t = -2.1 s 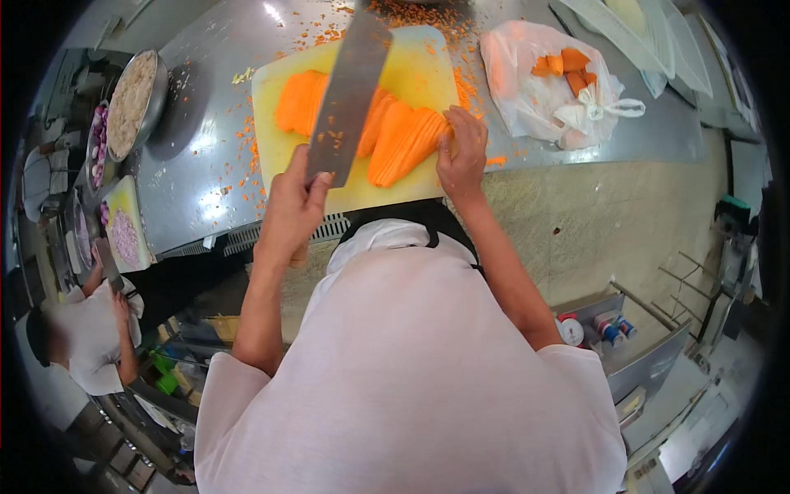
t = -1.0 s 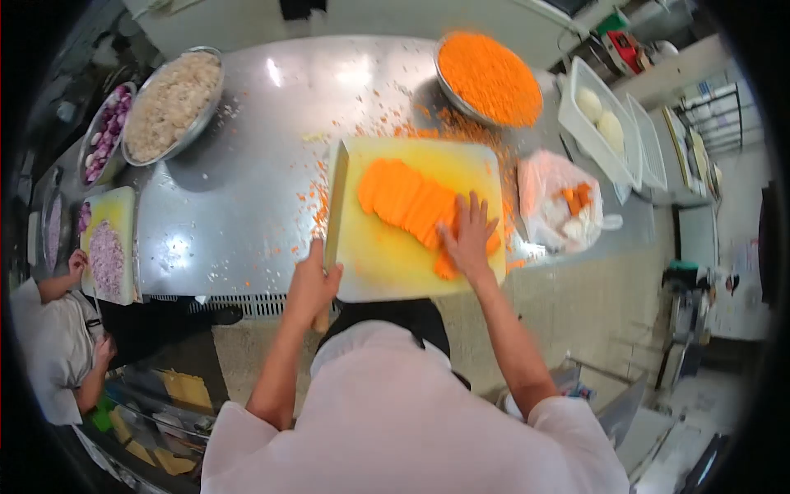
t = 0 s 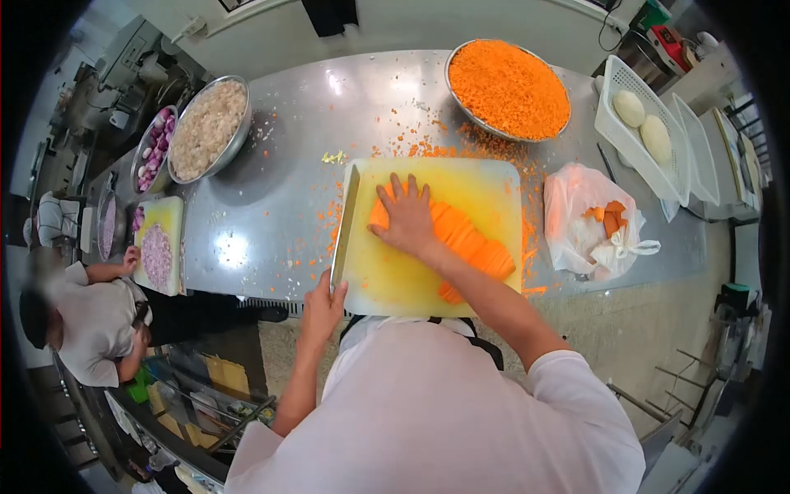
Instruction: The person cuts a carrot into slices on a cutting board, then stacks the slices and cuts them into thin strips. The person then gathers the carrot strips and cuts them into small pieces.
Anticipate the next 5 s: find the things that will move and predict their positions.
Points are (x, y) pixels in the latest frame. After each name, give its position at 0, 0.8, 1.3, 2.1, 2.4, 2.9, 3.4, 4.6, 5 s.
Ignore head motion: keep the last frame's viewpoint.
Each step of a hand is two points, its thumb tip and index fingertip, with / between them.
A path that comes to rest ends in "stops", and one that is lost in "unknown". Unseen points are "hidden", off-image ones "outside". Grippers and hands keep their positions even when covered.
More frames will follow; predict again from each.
steel cleaver: (346, 225) (377, 193) (383, 189) (384, 189) (385, 186) (384, 190) (382, 189) (395, 181) (391, 196)
left hand: (345, 280)/(337, 267) (362, 240)/(356, 234) (366, 238)/(358, 237) (369, 234)/(360, 239) (374, 231)/(362, 233) (369, 239)/(360, 245) (372, 238)/(361, 243) (379, 225)/(369, 230) (376, 239)/(366, 244)
right hand: (373, 223)/(385, 183) (391, 196)/(388, 187) (392, 198)/(389, 191) (392, 197)/(391, 191) (392, 195)/(391, 190) (393, 199)/(391, 191) (398, 196)/(393, 187) (400, 194)/(398, 189) (404, 197)/(401, 188)

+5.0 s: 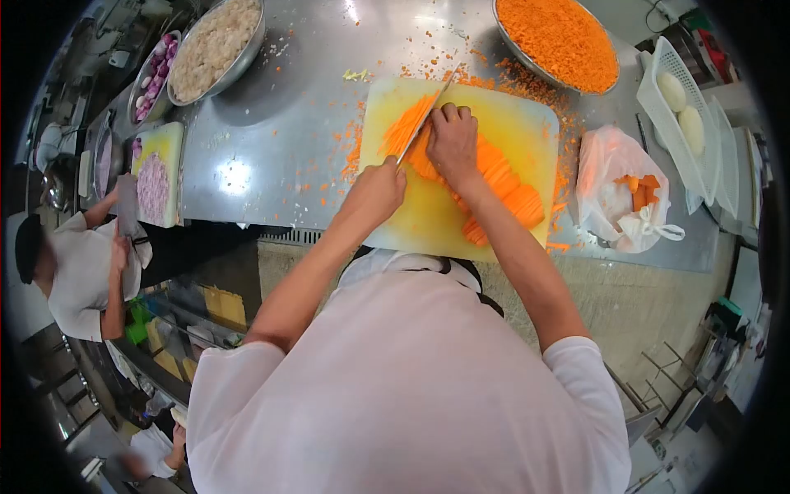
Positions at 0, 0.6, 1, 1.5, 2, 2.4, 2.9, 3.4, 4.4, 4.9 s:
steel cleaver: (425, 119) (433, 114) (434, 110) (433, 111) (434, 126) (439, 115) (441, 117) (439, 124) (448, 115) (449, 121)
left hand: (403, 165)/(390, 169) (410, 164)/(396, 170) (411, 162)/(395, 171) (411, 160)/(397, 169) (415, 170)/(402, 175) (418, 164)/(404, 173) (417, 169)/(402, 177) (424, 169)/(409, 177) (425, 163)/(412, 172) (424, 172)/(409, 180)
right hand: (436, 123)/(435, 113) (436, 124)/(437, 114) (436, 123)/(437, 112) (443, 128)/(442, 120) (446, 129)/(443, 118) (444, 128)/(443, 118) (449, 132)/(446, 122) stops

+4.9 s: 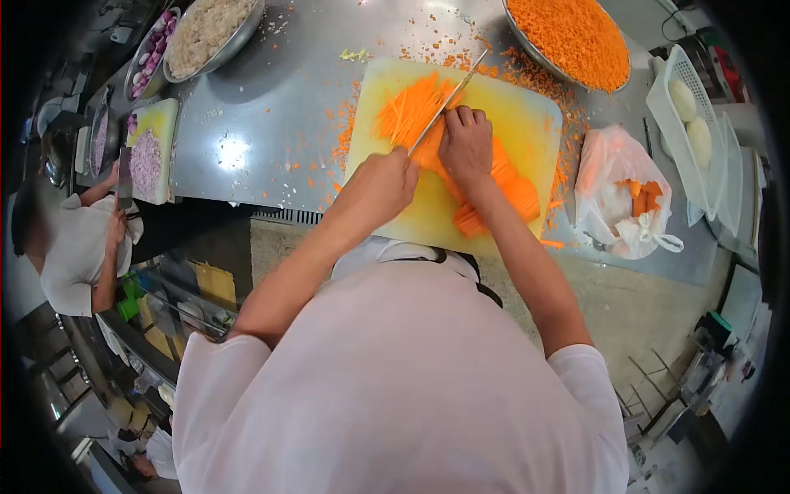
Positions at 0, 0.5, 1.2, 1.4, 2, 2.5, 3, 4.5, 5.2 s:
steel cleaver: (444, 106) (453, 103) (445, 113) (445, 112) (442, 113) (453, 109) (453, 107) (458, 111) (464, 108)
left hand: (415, 158)/(398, 166) (424, 156)/(410, 164) (413, 166)/(402, 173) (413, 165)/(399, 168) (402, 168)/(399, 161) (415, 157)/(414, 145) (403, 172)/(406, 154) (419, 170)/(419, 161) (423, 164)/(420, 157)
right hand: (449, 121)/(448, 111) (449, 126)/(451, 118) (474, 87)/(471, 86) (471, 96)/(466, 93) (463, 107)/(458, 104) (451, 132)/(449, 127) (450, 131)/(449, 124) (453, 138)/(453, 130) (452, 142)/(453, 136)

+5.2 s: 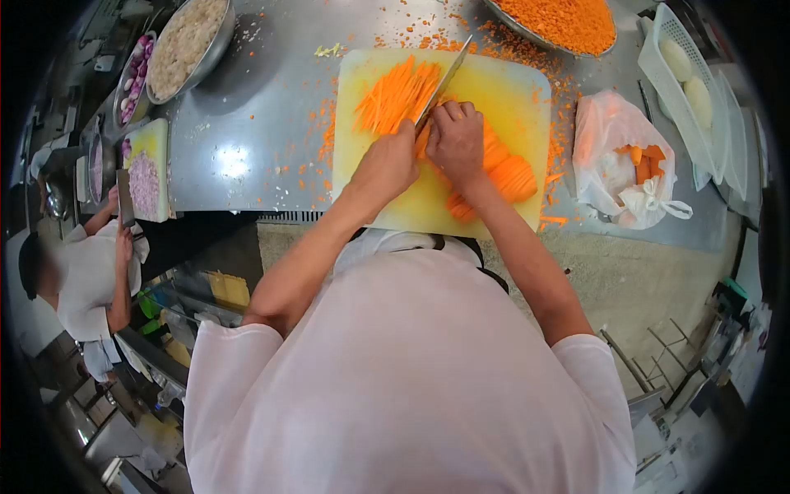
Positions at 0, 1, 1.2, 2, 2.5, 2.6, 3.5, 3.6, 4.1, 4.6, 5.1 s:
steel cleaver: (441, 88) (445, 101) (446, 93) (449, 97) (455, 97) (452, 100) (460, 96) (459, 95) (462, 108) (468, 100) (470, 103)
left hand: (406, 150)/(402, 144) (409, 160)/(406, 153) (407, 154)/(402, 149) (408, 165)/(407, 153) (415, 153)/(411, 148) (410, 159)/(407, 152) (419, 152)/(417, 143) (416, 153)/(414, 146) (414, 164)/(415, 152) (422, 158)/(420, 151) (424, 168)/(423, 161)
right hand: (435, 125)/(436, 118) (444, 121)/(443, 113) (444, 121)/(445, 116) (447, 126)/(448, 121) (454, 122)/(453, 115) (452, 120)/(452, 111) (462, 120)/(461, 115) (460, 118)/(460, 112) (462, 120)/(463, 111) (470, 129)/(471, 120) (468, 129)/(470, 119)

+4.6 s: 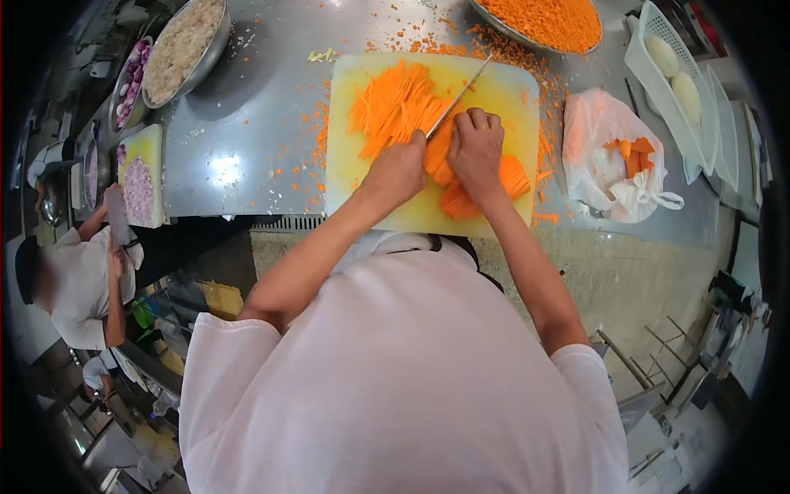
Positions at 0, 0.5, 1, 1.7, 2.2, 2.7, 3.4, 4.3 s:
steel cleaver: (457, 100) (459, 102) (468, 100) (469, 107) (464, 121) (469, 111) (478, 110) (470, 111)
left hand: (413, 158)/(411, 151) (415, 167)/(414, 161) (425, 154)/(422, 148) (425, 163)/(423, 157) (420, 176)/(417, 169) (426, 162)/(423, 155) (434, 169)/(432, 162) (434, 162)/(427, 155)
right hand: (459, 128)/(461, 119) (457, 128)/(460, 119) (460, 125)/(462, 117) (465, 135)/(466, 127) (463, 132)/(466, 123) (470, 137)/(471, 131) (467, 147)/(467, 136) (466, 144)/(469, 137)

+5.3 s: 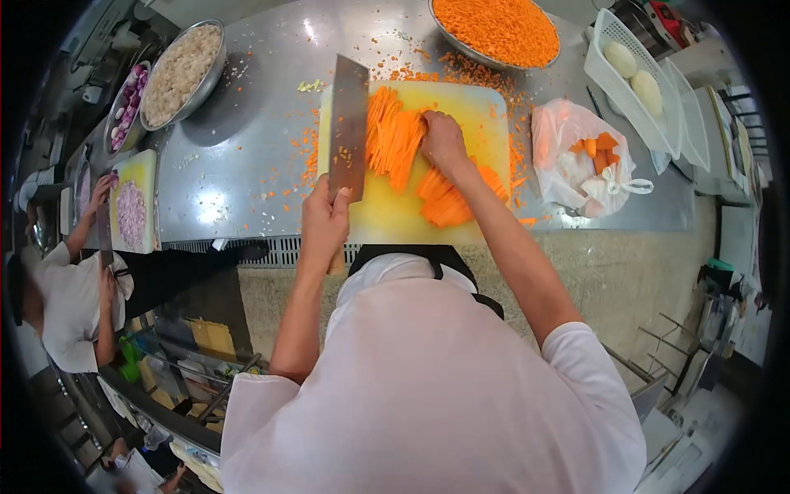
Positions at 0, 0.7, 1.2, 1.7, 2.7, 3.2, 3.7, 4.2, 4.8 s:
steel cleaver: (348, 130) (384, 150) (397, 130) (450, 134) (452, 140) (461, 130) (455, 141) (458, 133) (462, 140)
left hand: (346, 188)/(344, 183) (366, 204)/(367, 195) (384, 184)/(384, 177) (420, 175)/(411, 175) (417, 200)/(414, 194) (430, 182)/(425, 179) (422, 199)/(418, 189) (425, 186)/(421, 180) (425, 197)/(423, 190)
right hand: (427, 130)/(426, 120) (454, 163)/(456, 146) (433, 170)/(445, 140) (453, 156)/(452, 148) (452, 160)/(450, 150) (451, 162)/(451, 155) (452, 159)/(452, 152) stops

